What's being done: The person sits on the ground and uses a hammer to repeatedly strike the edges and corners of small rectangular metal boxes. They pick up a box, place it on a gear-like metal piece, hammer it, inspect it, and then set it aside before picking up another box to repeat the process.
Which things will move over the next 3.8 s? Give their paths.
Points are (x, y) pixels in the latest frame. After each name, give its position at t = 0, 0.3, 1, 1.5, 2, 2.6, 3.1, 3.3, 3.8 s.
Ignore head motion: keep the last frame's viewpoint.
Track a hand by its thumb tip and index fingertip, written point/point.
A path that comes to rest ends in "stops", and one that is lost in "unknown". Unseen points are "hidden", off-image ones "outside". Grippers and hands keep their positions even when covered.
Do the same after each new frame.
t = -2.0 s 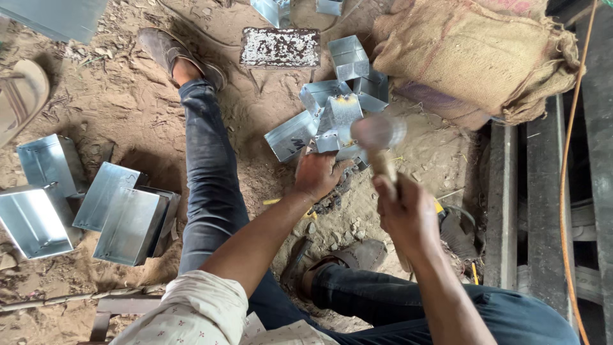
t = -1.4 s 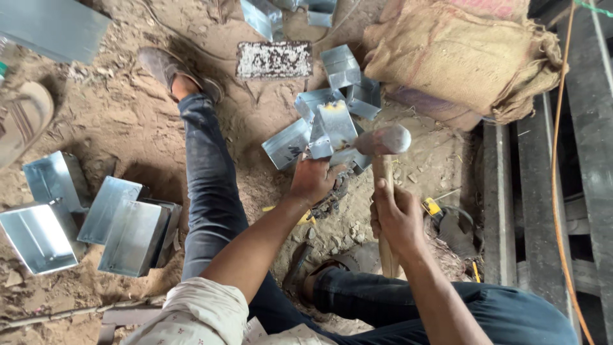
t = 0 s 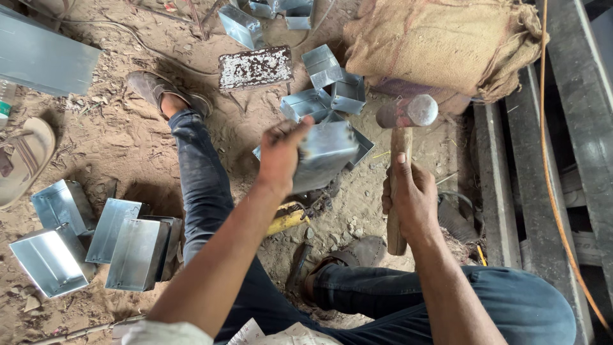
wooden-handled hammer: (401, 149) (404, 152) (389, 168) (386, 160) (371, 158) (366, 143) (385, 148) (396, 151) (408, 153)
rectangular galvanized metal box: (324, 153) (308, 148) (314, 152) (314, 151) (313, 153) (312, 153) (308, 152) (306, 156) (323, 127)
left hand: (310, 119)/(304, 138) (296, 110)/(305, 111) (307, 117)/(300, 115) (304, 119)/(305, 124) (300, 118)/(301, 124) (301, 117)/(297, 119) (306, 122)/(303, 130) (307, 147)/(310, 139) (327, 161)/(317, 154)
right hand: (401, 156)/(389, 178) (390, 167)/(386, 174) (389, 172)/(379, 191) (384, 165)/(374, 191) (369, 163)/(366, 185) (370, 150)/(363, 174) (387, 150)/(377, 178) (396, 153)/(386, 179) (410, 156)/(395, 178)

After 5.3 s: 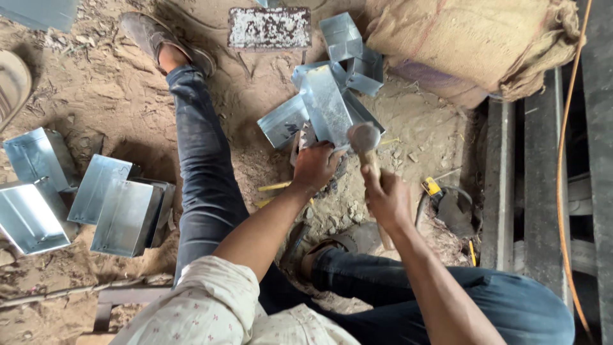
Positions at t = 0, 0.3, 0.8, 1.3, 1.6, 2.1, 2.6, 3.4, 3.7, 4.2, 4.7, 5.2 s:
wooden-handled hammer: (370, 165) (371, 167) (358, 164) (354, 176) (367, 164) (377, 158) (374, 162) (380, 153) (393, 150) (402, 154) (404, 149) (387, 161)
rectangular galvanized metal box: (327, 107) (325, 108) (325, 103) (328, 104) (324, 105) (326, 104) (323, 107) (322, 108) (316, 116) (317, 125) (315, 127) (314, 129)
left hand: (341, 153)/(336, 152) (341, 153)/(338, 150) (339, 154)/(337, 150) (335, 157)/(334, 146) (340, 151)/(336, 150) (339, 151)/(335, 150) (339, 152)/(334, 151) (324, 151)/(321, 144) (291, 95)/(286, 101) (324, 105)/(321, 110) (342, 106)/(327, 116) (342, 107)/(329, 119)
right hand: (371, 169)/(370, 193) (369, 168)/(363, 186) (355, 174)/(363, 197) (348, 181)/(355, 197) (367, 171)/(362, 190) (375, 164)/(369, 186) (376, 162)/(367, 190) (381, 157)/(373, 181) (395, 153)/(384, 177) (404, 152)/(391, 178) (407, 155)/(387, 180) (389, 162)/(375, 191)

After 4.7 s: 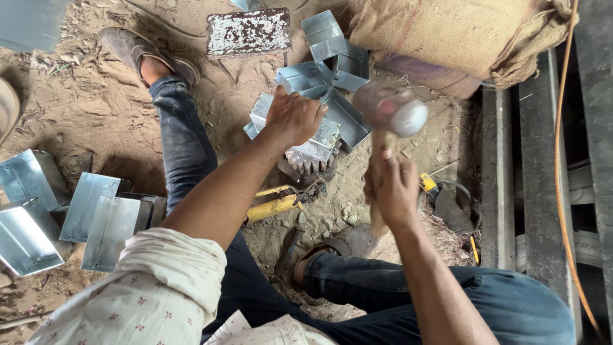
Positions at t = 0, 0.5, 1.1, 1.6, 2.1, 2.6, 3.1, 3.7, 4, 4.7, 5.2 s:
wooden-handled hammer: (384, 146) (370, 159) (362, 158) (369, 144) (376, 135) (373, 134) (387, 136) (382, 146) (377, 146) (362, 161) (353, 158)
rectangular galvanized metal box: (301, 129) (299, 132) (299, 135) (301, 130) (303, 132) (302, 132) (298, 134) (306, 110) stops
left hand: (325, 107)/(313, 118) (324, 109)/(314, 120) (326, 112)/(313, 124) (328, 113)/(315, 123) (330, 113)/(316, 123) (328, 112)/(314, 126) (313, 151)/(316, 128) (327, 137)/(322, 133) (331, 144)/(322, 136) (334, 145)/(322, 138) (332, 144)/(321, 148)
right hand: (387, 151)/(371, 177) (371, 159)/(361, 189) (360, 161)/(356, 186) (371, 148)/(362, 175) (377, 142)/(363, 164) (378, 139)/(362, 166) (392, 139)/(375, 166) (389, 149)/(371, 179) (383, 156)/(369, 182) (356, 166)/(356, 188) (349, 163)/(347, 186)

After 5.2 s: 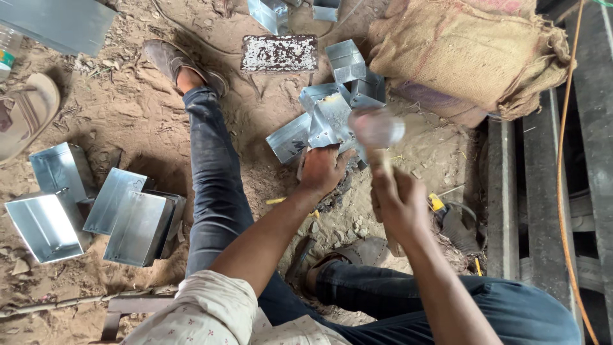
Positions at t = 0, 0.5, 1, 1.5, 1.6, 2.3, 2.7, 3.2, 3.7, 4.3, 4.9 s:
wooden-handled hammer: (380, 163) (371, 164) (377, 159) (393, 154) (382, 155) (419, 152) (414, 152) (389, 149) (393, 154) (419, 139) (389, 149)
rectangular galvanized metal box: (331, 122) (333, 120) (331, 119) (332, 117) (331, 118) (319, 109) (331, 132) (329, 132) (325, 143) stops
left hand: (353, 152)/(340, 155) (353, 153)/(339, 150) (351, 149)/(340, 141) (349, 151)/(341, 144) (348, 150)/(341, 143) (325, 124)/(325, 122) (329, 100)/(328, 107) (329, 100)/(325, 109) (330, 103)/(330, 104) (329, 105)/(330, 107) (326, 101)/(326, 106)
right hand: (377, 166)/(372, 189) (371, 170)/(369, 191) (379, 167)/(374, 191) (396, 161)/(387, 184) (387, 159)/(379, 184) (422, 156)/(404, 178) (422, 156)/(403, 180) (393, 160)/(379, 182) (393, 164)/(383, 188) (424, 151)/(405, 173) (388, 156)/(385, 182)

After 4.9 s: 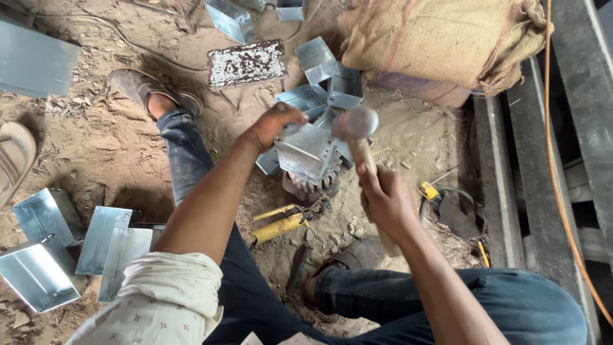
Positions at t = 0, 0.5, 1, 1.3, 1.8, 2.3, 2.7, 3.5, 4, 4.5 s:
wooden-handled hammer: (363, 157) (382, 158) (386, 159) (381, 172) (357, 185) (342, 183) (374, 166) (383, 162) (360, 162) (359, 155)
rectangular galvanized metal box: (305, 153) (301, 160) (314, 126) (314, 127) (313, 130) (316, 122) (312, 133) (297, 149) stops
left hand: (300, 113)/(302, 117) (296, 160)/(309, 141) (326, 163)/(322, 155) (330, 170)/(327, 169) (333, 171)/(330, 167) (332, 172)/(328, 170) (307, 150)/(308, 150) (319, 131)/(313, 136) (319, 133)/(312, 144) (323, 133)/(316, 143)
right hand: (362, 165)/(366, 191) (385, 162)/(376, 185) (390, 161)/(380, 184) (380, 176)/(376, 195) (354, 188)/(356, 208) (341, 192)/(353, 214) (376, 171)/(370, 197) (386, 168)/(375, 195) (361, 163)/(358, 190) (357, 158)/(357, 185)

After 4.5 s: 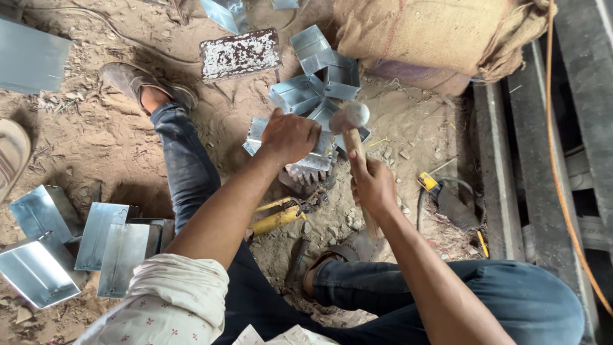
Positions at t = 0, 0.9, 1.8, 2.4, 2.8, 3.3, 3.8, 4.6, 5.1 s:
wooden-handled hammer: (355, 149) (386, 142) (384, 158) (353, 171) (359, 159) (371, 148) (363, 158) (367, 153) (349, 157)
left hand: (319, 128)/(313, 138) (315, 147)/(312, 133) (294, 139)/(306, 123) (300, 138)/(304, 128) (299, 140)/(305, 127) (300, 139)/(305, 130) (294, 164)/(315, 114) (294, 121)/(286, 113) (305, 122)/(301, 125)
right hand: (354, 153)/(354, 179) (384, 147)/(378, 173) (387, 157)/(372, 183) (348, 172)/(352, 191) (356, 157)/(353, 184) (368, 145)/(364, 171) (361, 154)/(358, 179) (363, 150)/(361, 175) (346, 157)/(350, 183)

